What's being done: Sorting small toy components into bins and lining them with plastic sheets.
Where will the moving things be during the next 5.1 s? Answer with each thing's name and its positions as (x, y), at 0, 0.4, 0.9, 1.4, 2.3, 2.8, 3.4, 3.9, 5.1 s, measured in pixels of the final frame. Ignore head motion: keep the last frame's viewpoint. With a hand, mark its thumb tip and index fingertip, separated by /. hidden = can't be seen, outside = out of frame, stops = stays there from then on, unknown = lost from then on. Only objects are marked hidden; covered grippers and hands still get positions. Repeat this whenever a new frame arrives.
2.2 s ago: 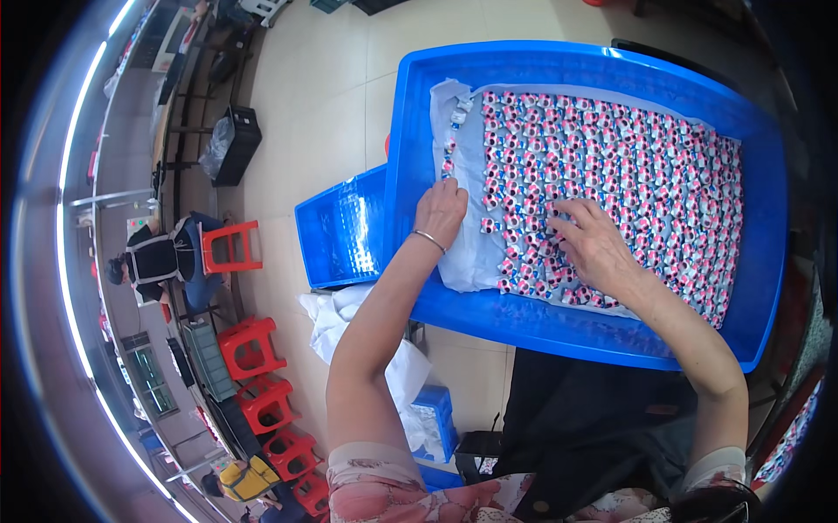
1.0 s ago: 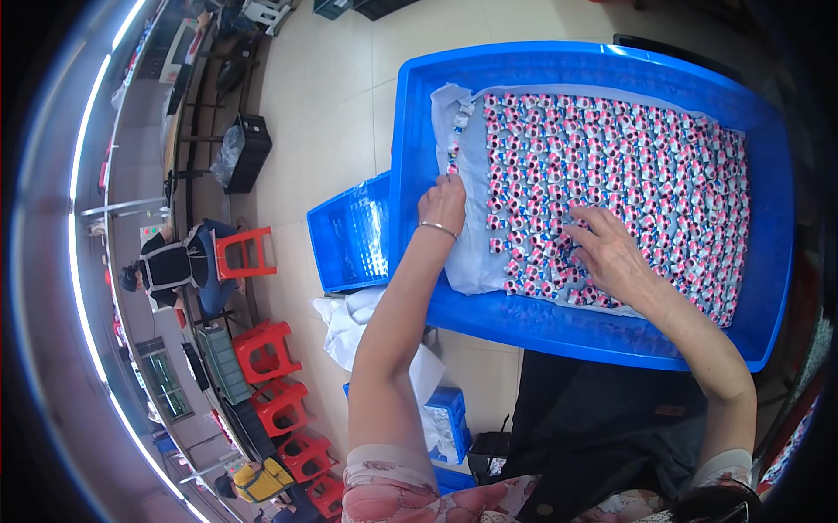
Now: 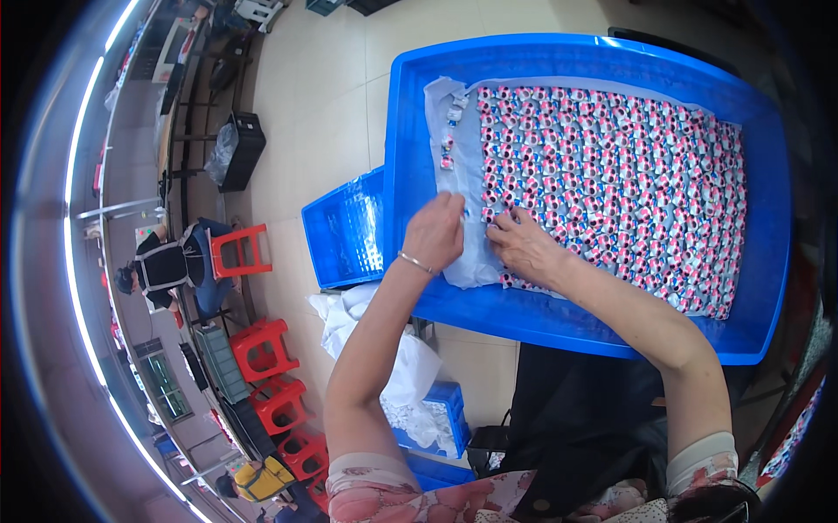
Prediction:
small pink, white and blue toy figurine: (463, 212) (489, 242) (490, 247) hidden hidden hidden hidden hidden hidden
small pink, white and blue toy figurine: (446, 162) (446, 162) (446, 146) (503, 268) (485, 264) hidden hidden hidden hidden
small pink, white and blue toy figurine: (448, 143) (448, 143) (448, 143) (448, 143) (447, 129) (487, 276) (503, 275) (500, 275) hidden
left hand: (451, 218)/(454, 206) (484, 248)/(489, 236) (449, 173)/(456, 169) (485, 275)/(496, 274) (451, 150)/(452, 148) (482, 281)/(482, 273) (490, 280)/(499, 267) (488, 277)/(488, 264) (476, 226)/(467, 198)
right hand: (505, 253)/(498, 246) (545, 237)/(527, 222) (554, 233)/(535, 217) (554, 240)/(537, 225) (579, 241)/(565, 223) (574, 253)/(560, 236) (564, 260)/(547, 245) (565, 262)/(551, 247) (496, 160)/(483, 139)

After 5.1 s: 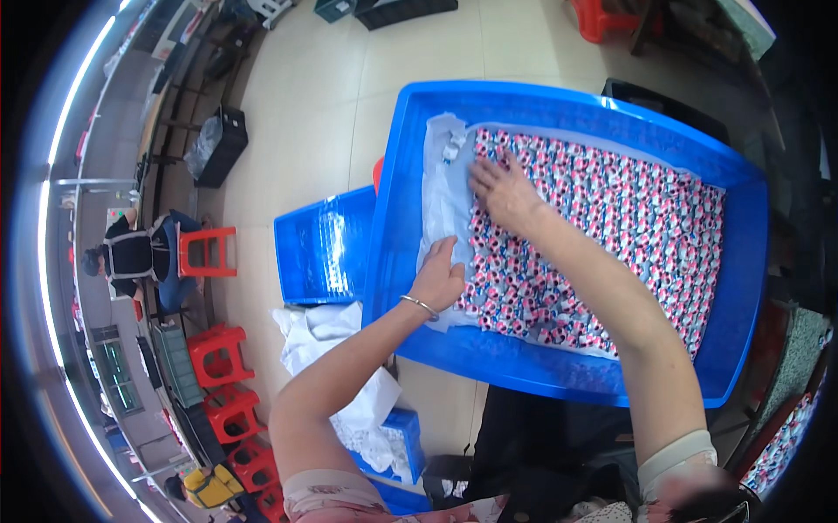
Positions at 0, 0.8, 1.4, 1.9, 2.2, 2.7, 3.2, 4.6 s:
small pink, white and blue toy figurine: (450, 153) (450, 153) (460, 136) (462, 140) (465, 138) (465, 139) (471, 139) hidden
left hand: (457, 265)/(451, 236) (444, 176)/(450, 169) (459, 145)/(460, 130) (458, 142)/(461, 134) (455, 139)/(455, 129) (461, 144)/(464, 132) (454, 170)/(458, 156) (640, 297)/(649, 291)
right hand: (485, 202)/(474, 180) (475, 327)/(458, 311) (501, 318)/(489, 295) (516, 294)/(509, 270) (490, 184)/(479, 162) (487, 170)/(480, 148) (495, 201)/(485, 175) (688, 496)/(720, 482)

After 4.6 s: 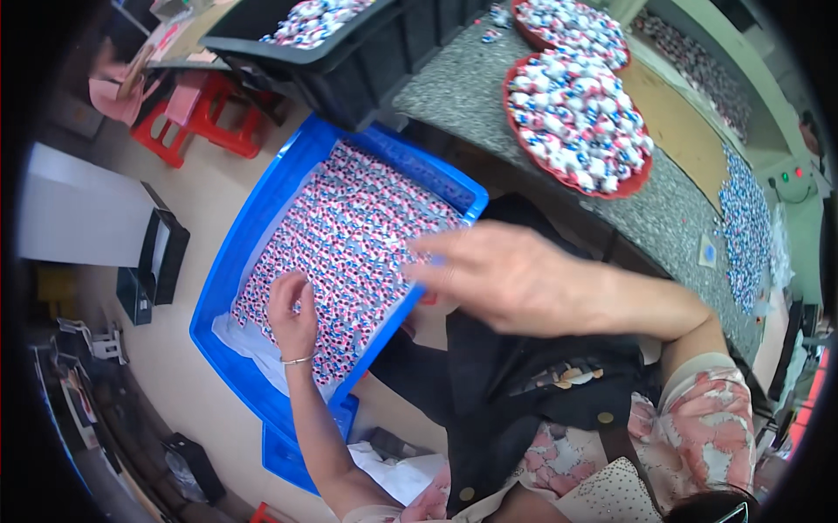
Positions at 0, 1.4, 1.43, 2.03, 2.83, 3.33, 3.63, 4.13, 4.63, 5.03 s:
handful of small toy figurines: hidden (346, 11) (332, 20) outside outside (255, 353) (255, 364) (265, 367) (267, 351) (308, 313)
small pink, white and blue toy figurine: hidden hidden hidden hidden hidden hidden hidden hidden (244, 381) (250, 340)
left hand: (308, 287)/(305, 280) (355, 38)/(323, 13) (346, 42)/(315, 18) outside outside/(243, 9) (245, 356)/(238, 353) (251, 369)/(240, 370) (253, 370)/(245, 373) (239, 385)/(237, 380) (250, 333)/(251, 340)
right hand: (463, 294)/(413, 269) outside (321, 3)/(309, 11) outside outside/(233, 14) (246, 332)/(245, 349) (251, 344)/(249, 361) (257, 342)/(253, 356) (257, 326)/(251, 340) (295, 288)/(286, 306)

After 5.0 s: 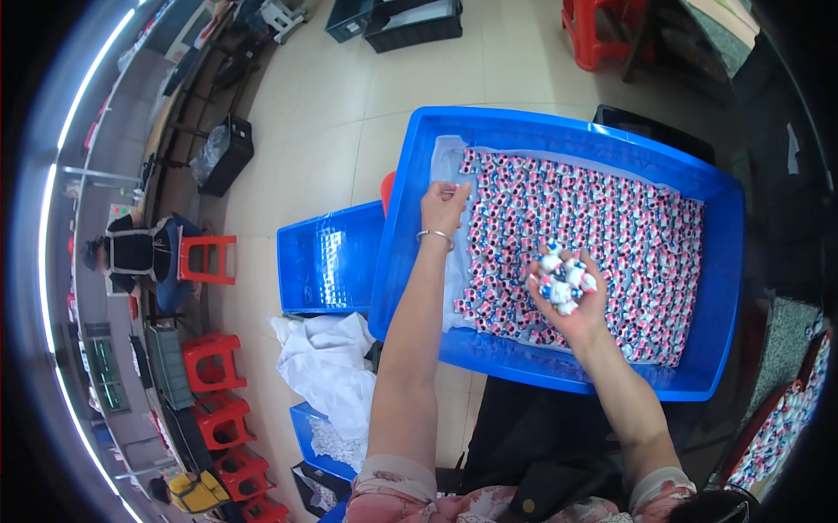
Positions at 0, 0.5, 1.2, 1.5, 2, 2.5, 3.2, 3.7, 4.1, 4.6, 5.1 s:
handful of small toy figurines: (563, 278) (559, 295) (572, 316) (573, 317) (578, 321) (578, 328) (635, 330) (634, 339) (617, 333) (599, 332) (600, 336)
small pink, white and blue toy figurine: (458, 191) (462, 171) (464, 183) (464, 183) hidden hidden hidden hidden hidden hidden hidden
small pink, white and blue toy figurine: hidden hidden (446, 213) (452, 203) (462, 198) (464, 202) hidden hidden hidden hidden hidden
small pink, white and blue toy figurine: hidden hidden (475, 242) (475, 242) (475, 242) (476, 236) (462, 224) (451, 215) (451, 215) (453, 214) (462, 224)
left hand: (467, 187)/(455, 188) (466, 172)/(449, 185) (457, 219)/(451, 201) (453, 212)/(455, 194) (457, 208)/(465, 188) (480, 238)/(477, 223) (485, 236)/(487, 228) (530, 338)/(542, 335) (523, 307)/(534, 295) (453, 233)/(450, 207) (461, 235)/(463, 206)
right hand: (583, 248)/(558, 247) (586, 263)/(570, 271) (595, 284)/(580, 293) (597, 287)/(583, 297) (602, 289)/(586, 299) (603, 296)/(587, 308) (663, 300)/(653, 309) (658, 312)/(648, 318) (642, 303)/(629, 312) (627, 299)/(610, 310) (626, 303)/(609, 312)

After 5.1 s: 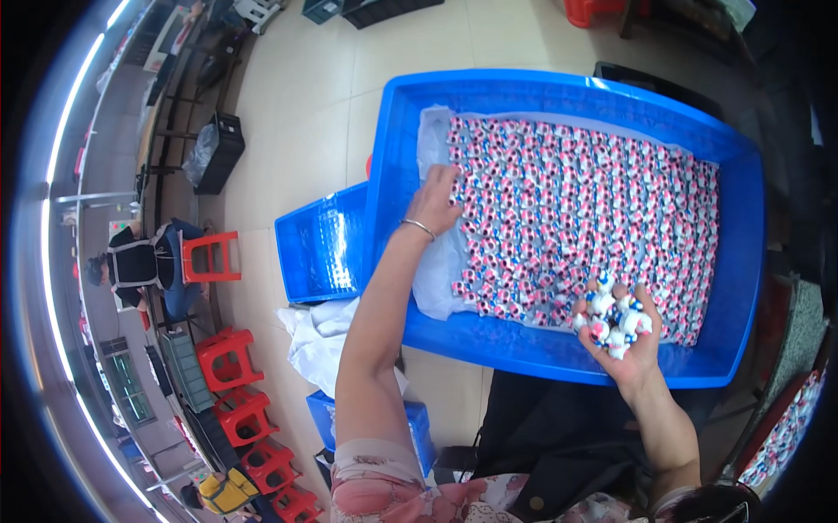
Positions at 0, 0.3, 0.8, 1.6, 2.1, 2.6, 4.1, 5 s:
handful of small toy figurines: (613, 318) (587, 292) (556, 307) (552, 305) (554, 315) (553, 305) (549, 316) (547, 328)
small pink, white and blue toy figurine: hidden (574, 256) (540, 260) hidden hidden hidden hidden hidden
small pink, white and blue toy figurine: hidden hidden hidden (527, 282) (434, 230) hidden hidden hidden
small pink, white and blue toy figurine: hidden hidden hidden hidden hidden hidden (525, 299) (504, 291)
left hand: (456, 207)/(455, 176) (524, 266)/(524, 228) (535, 271)/(538, 244) (530, 297)/(533, 265) (446, 240)/(437, 225) (482, 243)/(469, 225) (458, 259)/(457, 237) (506, 298)/(508, 275)
right hand: (641, 279)/(623, 290) (611, 256)/(592, 268) (572, 268)/(549, 284) (570, 262)/(540, 269) (578, 267)/(553, 280) (577, 262)/(552, 268) (572, 270)/(550, 283) (567, 280)/(546, 296)

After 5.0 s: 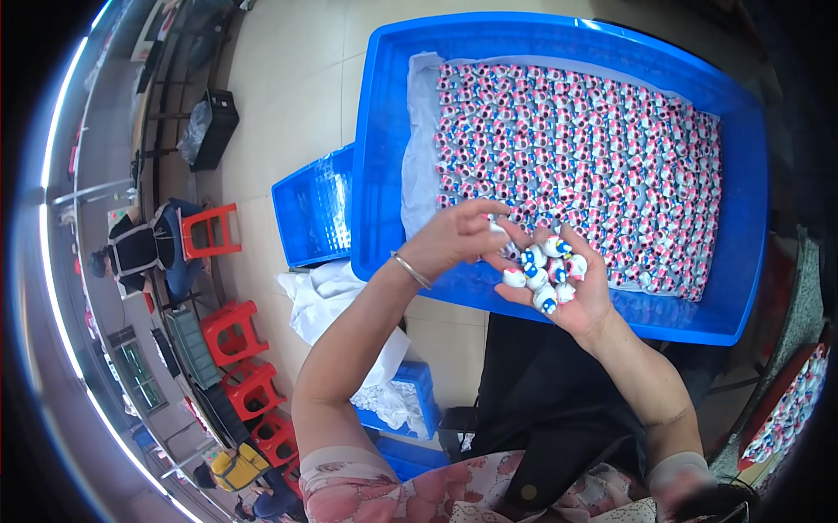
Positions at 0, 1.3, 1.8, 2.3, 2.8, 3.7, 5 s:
handful of small toy figurines: (546, 271) (553, 272) (552, 272) (568, 273) (563, 266) (572, 268) (640, 299)
small pink, white and blue toy figurine: (515, 277) (516, 266) (504, 252) (431, 210) (441, 206) (431, 226) hidden
left hand: (502, 238)/(504, 217) (499, 266)/(506, 252) (514, 261)/(512, 239) (434, 225)/(439, 198) (443, 232)/(446, 213) (426, 239)/(428, 226) (429, 176)/(440, 147)
right hand: (566, 221)/(543, 235) (579, 224)/(559, 239) (566, 223)/(543, 238) (585, 223)/(567, 239) (584, 217)/(563, 230) (592, 223)/(573, 238) (666, 263)/(648, 274)

